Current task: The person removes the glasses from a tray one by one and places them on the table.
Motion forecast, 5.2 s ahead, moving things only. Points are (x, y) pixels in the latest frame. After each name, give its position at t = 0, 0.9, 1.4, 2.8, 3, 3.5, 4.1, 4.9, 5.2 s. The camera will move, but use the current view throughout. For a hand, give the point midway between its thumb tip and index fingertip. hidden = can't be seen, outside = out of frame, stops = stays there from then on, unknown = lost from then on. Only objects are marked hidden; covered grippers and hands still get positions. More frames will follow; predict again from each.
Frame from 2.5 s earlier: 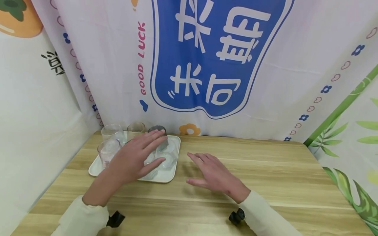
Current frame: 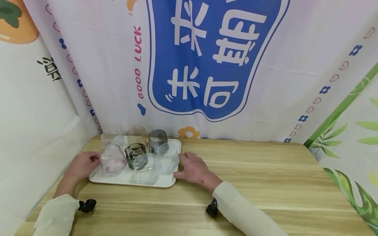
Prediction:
white rectangular tray: (136, 163) (164, 162) (176, 162) (185, 163) stops
clear faceted glass: (167, 158) (196, 158) (208, 158) (217, 157) (217, 157) (217, 157) (218, 156) (259, 147) (272, 146)
clear gold-rimmed glass: (145, 168) (176, 169) (190, 169) (200, 169) stops
smoky grey glass: (158, 141) (183, 141) (194, 142) (202, 142) stops
dark green textured glass: (136, 155) (164, 156) (177, 157) (186, 157) stops
pink faceted glass: (113, 159) (142, 160) (155, 160) (164, 160) stops
amber tinted glass: (137, 136) (163, 138) (174, 138) (181, 139) stops
clear glass tumbler: (113, 138) (139, 140) (151, 140) (159, 140) stops
left hand: (96, 160) (122, 165) (136, 164) (144, 162) stops
right hand: (171, 163) (198, 164) (210, 164) (215, 155) (214, 152) (209, 152) (209, 152) (253, 138) (269, 138)

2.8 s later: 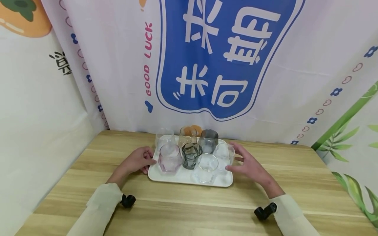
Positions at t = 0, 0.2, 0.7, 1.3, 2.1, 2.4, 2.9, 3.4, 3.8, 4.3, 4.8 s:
clear faceted glass: (224, 157) (224, 157) (224, 157) (225, 155) (267, 148) (281, 148) (300, 153) (302, 155) stops
right hand: (222, 154) (221, 152) (216, 152) (216, 152) (260, 139) (277, 140) (296, 144) (298, 146) (300, 145) (291, 136) (243, 145)

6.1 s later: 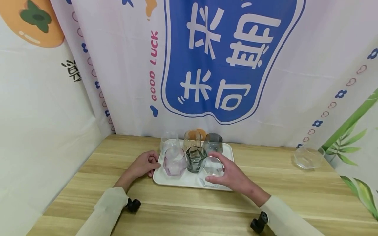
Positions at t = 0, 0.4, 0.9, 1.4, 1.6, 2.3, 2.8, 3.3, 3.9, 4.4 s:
clear gold-rimmed glass: (211, 172) (211, 171) (211, 171) (214, 169) (219, 168) (244, 164) (266, 159) (284, 153) (287, 157) (286, 158)
right hand: (202, 165) (201, 167) (200, 167) (203, 165) (207, 165) (233, 158) (256, 149) (274, 144) (279, 146) (278, 147)

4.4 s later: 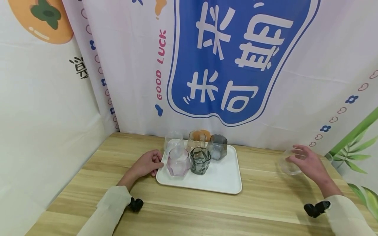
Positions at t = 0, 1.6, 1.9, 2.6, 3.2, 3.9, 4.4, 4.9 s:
right hand: (284, 151) (282, 144) (271, 143) (235, 145) (219, 144) (214, 142) stops

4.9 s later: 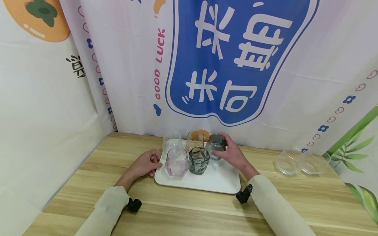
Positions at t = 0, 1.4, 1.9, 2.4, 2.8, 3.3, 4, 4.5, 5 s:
smoky grey glass: (216, 147) (231, 148) (248, 150) (261, 153) (264, 154) stops
right hand: (210, 142) (227, 143) (243, 146) (255, 147) (258, 148) (261, 148) (261, 148) (260, 147) (255, 144)

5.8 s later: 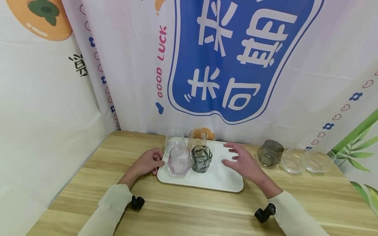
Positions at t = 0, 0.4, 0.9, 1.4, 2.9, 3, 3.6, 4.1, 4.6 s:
dark green textured glass: (201, 159) (201, 159) (201, 159) (202, 159) (215, 154) (219, 154) (240, 152) (247, 151) (249, 151)
right hand: (218, 153) (205, 154) (197, 154) (194, 154) (209, 149) (212, 149) (233, 146) (240, 146) (242, 146)

